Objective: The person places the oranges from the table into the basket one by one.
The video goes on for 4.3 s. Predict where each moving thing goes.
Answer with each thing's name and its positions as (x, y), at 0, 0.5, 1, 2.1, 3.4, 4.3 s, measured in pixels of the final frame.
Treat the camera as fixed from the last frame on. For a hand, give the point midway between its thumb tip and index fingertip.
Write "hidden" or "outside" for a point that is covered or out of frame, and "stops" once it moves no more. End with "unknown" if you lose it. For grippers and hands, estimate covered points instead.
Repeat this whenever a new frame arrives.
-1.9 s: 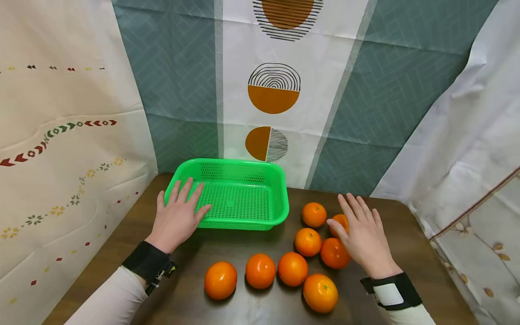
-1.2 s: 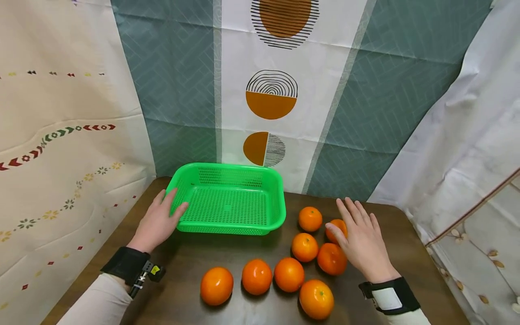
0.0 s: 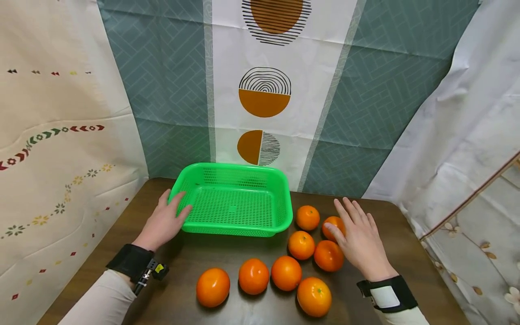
green plastic basket: (232, 200) (242, 201) (251, 201) (261, 201) stops
left hand: (184, 199) (195, 200) (206, 200) (218, 201) (216, 203) (228, 234)
right hand: (329, 214) (330, 216) (330, 218) (330, 220) (316, 219) (286, 233)

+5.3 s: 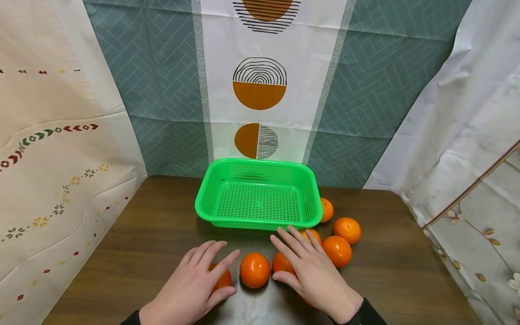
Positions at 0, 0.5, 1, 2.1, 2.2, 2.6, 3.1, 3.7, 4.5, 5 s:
orange: (215, 281) (215, 281) (215, 281) (215, 278) (215, 276) (216, 261) (220, 236) (224, 215) (222, 194) (223, 194)
left hand: (234, 273) (232, 285) (228, 287) (226, 284) (226, 282) (226, 266) (230, 241) (234, 219) (230, 196) (231, 194)

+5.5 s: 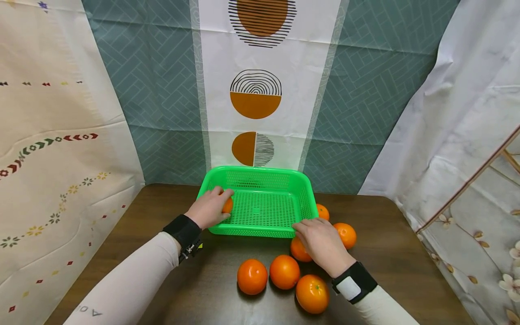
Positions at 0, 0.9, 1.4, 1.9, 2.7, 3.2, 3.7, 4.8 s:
orange: (222, 204) (222, 211) (222, 211) (223, 211) (222, 210) (218, 216) stops
left hand: (229, 205) (229, 212) (229, 212) (229, 212) (230, 212) (231, 210) (234, 202) (240, 216)

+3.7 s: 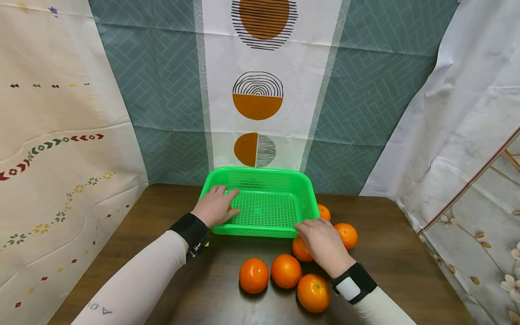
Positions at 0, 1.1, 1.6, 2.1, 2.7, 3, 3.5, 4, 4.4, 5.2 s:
left hand: (236, 202) (242, 215) (246, 229) (253, 252) (264, 276) (267, 280) (267, 283) (268, 286) (268, 287) (263, 282)

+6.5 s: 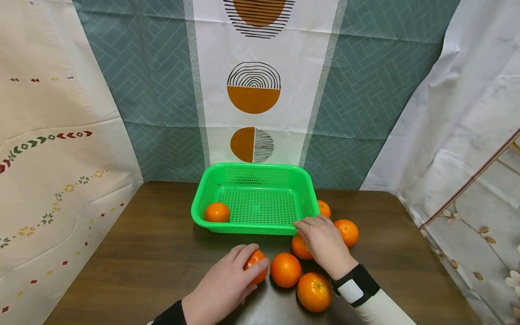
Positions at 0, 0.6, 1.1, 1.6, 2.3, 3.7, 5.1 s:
orange: (253, 266) (253, 224) (247, 203) (244, 207) (244, 207) (244, 214) (243, 214)
left hand: (260, 277) (260, 232) (253, 206) (249, 208) (250, 208) (251, 214) (251, 213)

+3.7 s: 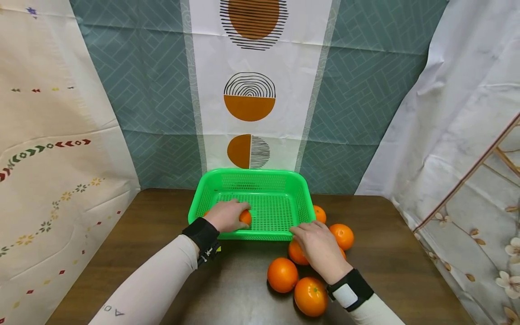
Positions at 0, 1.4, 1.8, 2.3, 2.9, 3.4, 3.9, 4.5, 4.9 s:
left hand: (248, 219) (248, 218) (248, 212) (249, 208) (233, 223) (224, 232) (217, 235) (216, 235) (214, 232)

